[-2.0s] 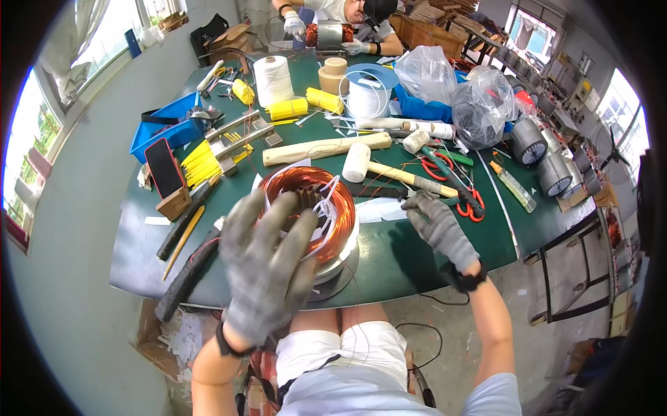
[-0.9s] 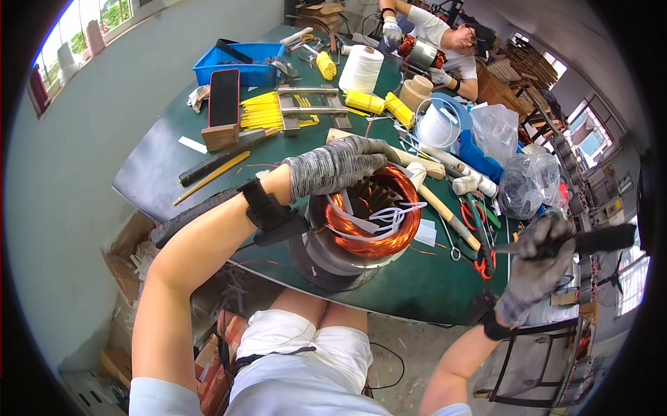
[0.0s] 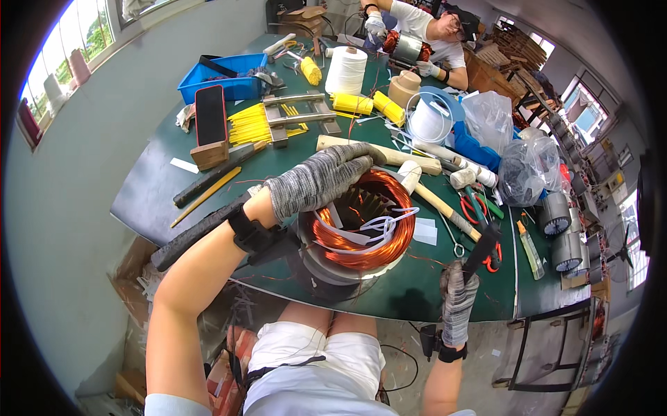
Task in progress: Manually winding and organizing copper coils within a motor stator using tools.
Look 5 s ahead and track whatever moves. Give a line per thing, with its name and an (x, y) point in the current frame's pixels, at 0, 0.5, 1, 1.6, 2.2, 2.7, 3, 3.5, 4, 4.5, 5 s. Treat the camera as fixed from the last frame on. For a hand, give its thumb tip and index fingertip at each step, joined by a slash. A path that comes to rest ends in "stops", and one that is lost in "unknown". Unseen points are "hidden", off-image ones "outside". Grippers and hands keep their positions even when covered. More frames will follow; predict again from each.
black-handled flat blade tool: (476, 257) (431, 268) (507, 280) (492, 176) (455, 148) (447, 139) (448, 136) (435, 121) (438, 129) (472, 201) (431, 189)
left hand: (368, 164)/(380, 167) (362, 162)/(373, 155) (373, 163)/(381, 161) (374, 165)/(382, 166) (371, 169)/(380, 172) (372, 167)/(383, 165) (375, 169)/(385, 166) (372, 167)/(386, 161) (372, 173)/(384, 171) (375, 175)/(390, 178) (376, 171)/(383, 174)
right hand: (454, 266)/(448, 276) (429, 282)/(436, 273) (507, 267)/(497, 265) (544, 159)/(511, 180) (494, 116)/(472, 146) (484, 106)/(466, 134) (481, 106)/(465, 138) (447, 86)/(440, 123) (464, 92)/(452, 134) (498, 184)/(464, 211) (439, 200)/(442, 192)

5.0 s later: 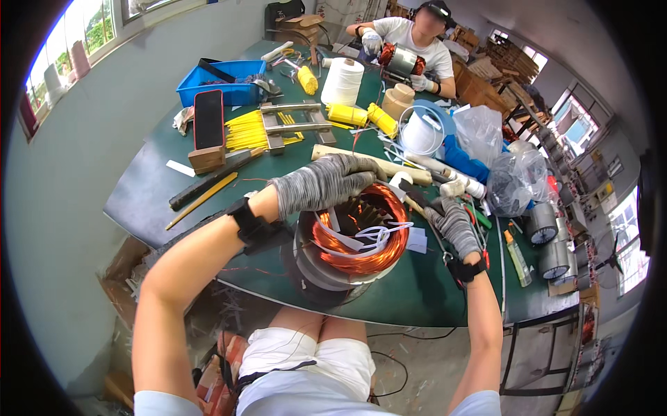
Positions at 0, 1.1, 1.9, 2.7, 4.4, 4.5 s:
left hand: (372, 181)/(378, 184) (350, 193)/(379, 185) (317, 152)/(334, 129) (348, 189)/(360, 165) (347, 175)/(359, 176) (347, 175)/(359, 176)
right hand: (429, 210)/(432, 203) (397, 204)/(394, 201) (443, 260)/(450, 252) (439, 274)/(435, 275) (490, 234)/(498, 233) (492, 233)/(500, 233)

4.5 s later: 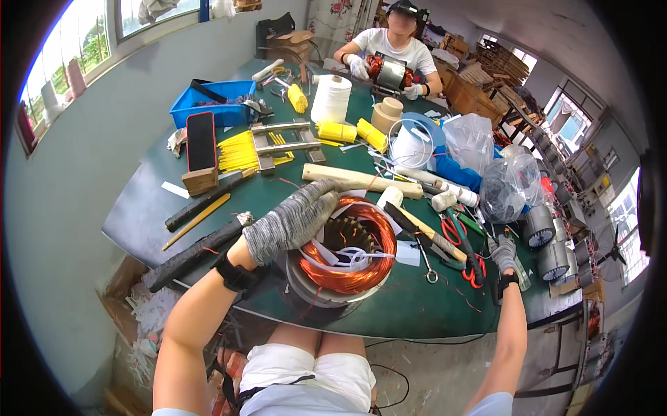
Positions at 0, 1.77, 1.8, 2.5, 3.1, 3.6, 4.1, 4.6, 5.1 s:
small metal snips: hidden (444, 288) (444, 288) (434, 285) (445, 285) (421, 238) (421, 224) (419, 215) (415, 200)
left hand: (334, 194)/(346, 194) (327, 207)/(341, 197) (327, 207)/(341, 196) (332, 268)/(333, 260) (331, 242)/(322, 250) (352, 209)/(358, 196) (363, 198)/(364, 200) (366, 199)/(375, 201) (364, 199)/(371, 200)
right hand: (488, 240)/(496, 239) (437, 298)/(437, 294) (436, 298)/(436, 294) (424, 303)/(426, 299) (442, 294)/(437, 290) (422, 254)/(426, 236) (429, 240)/(433, 222) (436, 230)/(434, 212) (427, 206)/(434, 191)

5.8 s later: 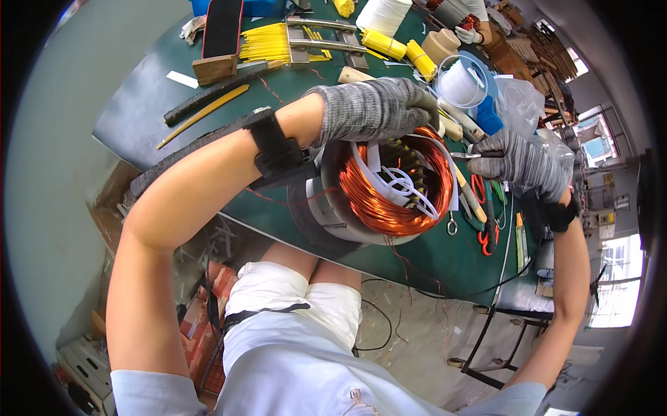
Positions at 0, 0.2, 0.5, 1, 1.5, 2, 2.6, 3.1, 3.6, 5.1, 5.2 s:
motor stator with copper coils: (384, 187) (387, 183) (378, 181) (378, 183) (381, 186) (383, 192) (378, 170) (406, 179) (387, 180) (395, 180) (389, 178)
small metal snips: (471, 156) (513, 166) (500, 195) (463, 179) (478, 175) (477, 186) (470, 208) stops
white insulation paper pieces: (439, 197) (439, 197) (439, 197) (439, 197) hidden hidden (423, 187) (400, 269) (413, 195) (387, 242) (390, 246)
left hand: (426, 120)/(430, 123) (408, 109)/(410, 112) (427, 116)/(426, 120) (427, 122)/(430, 123) (434, 127)/(441, 135) (426, 136)/(442, 148) (387, 81)/(408, 76) (350, 164)/(403, 147) (404, 188)/(414, 171) (381, 190)/(400, 162) (377, 196)/(388, 166)
right hand: (478, 168)/(478, 160) (497, 176)/(500, 162) (498, 207)/(502, 202) (462, 200)/(467, 187) (479, 186)/(490, 187) (464, 198)/(477, 206) (426, 211)/(437, 186) (395, 285)/(403, 276) (411, 211)/(417, 195) (405, 248)/(413, 227) (407, 252)/(412, 234)

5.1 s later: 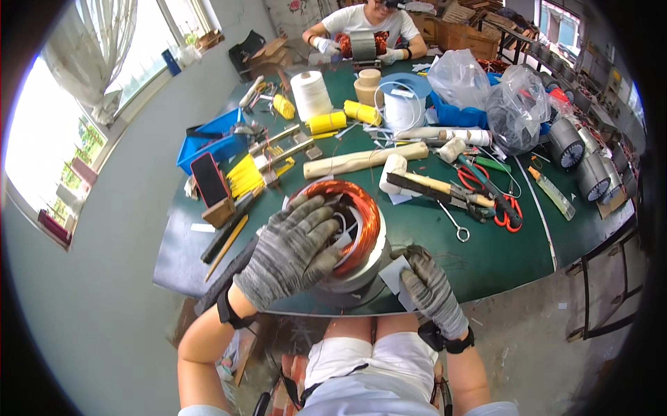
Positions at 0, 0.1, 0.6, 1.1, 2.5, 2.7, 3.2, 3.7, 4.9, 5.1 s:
motor stator with copper coils: (339, 237) (339, 237) (337, 234) (337, 233) (343, 236) (332, 234) (350, 235) stops
white insulation paper pieces: (399, 280) (408, 281) (417, 287) (413, 289) (393, 255) (389, 260) (390, 228) (367, 249) (374, 167) (380, 162)
left hand: (332, 250)/(335, 223) (336, 254)/(332, 230) (334, 258)/(326, 239) (338, 261)/(322, 239) (333, 268)/(337, 229) (314, 267)/(322, 231) (345, 250)/(350, 214) (342, 245)/(328, 212) (339, 179)/(348, 172) (336, 180)/(348, 165)
right hand: (405, 278)/(404, 257) (414, 280)/(413, 262) (422, 291)/(425, 280) (416, 295)/(420, 283) (402, 252)/(403, 250) (400, 259)/(403, 256) (403, 221)/(403, 219) (368, 262)/(383, 250) (394, 187)/(387, 175) (407, 182)/(383, 170)

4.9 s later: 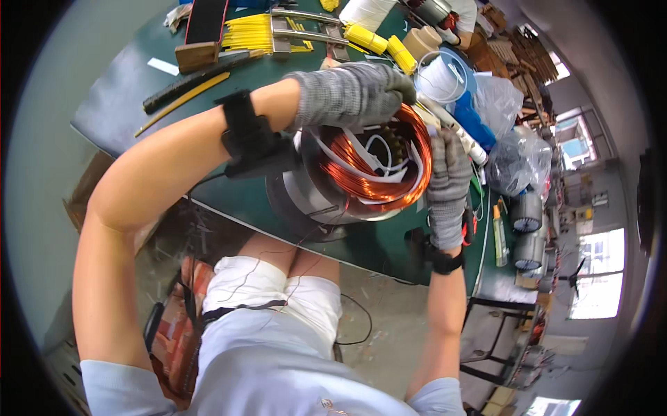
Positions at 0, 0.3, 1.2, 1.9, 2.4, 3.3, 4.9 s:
white insulation paper pieces: (425, 116) (432, 116) (446, 107) (424, 103) (399, 100) (395, 98) (415, 111)
left hand: (398, 102)/(405, 102) (389, 99)/(406, 95) (395, 96)/(410, 90) (394, 94)/(411, 86) (393, 95)/(407, 93) (402, 104)/(401, 90) (397, 98)/(398, 97)
right hand: (430, 146)/(432, 132) (439, 150)/(435, 126) (439, 152)/(443, 121) (436, 137)/(436, 110) (416, 114)/(406, 102) (415, 96)/(399, 85) (430, 206)/(430, 195)

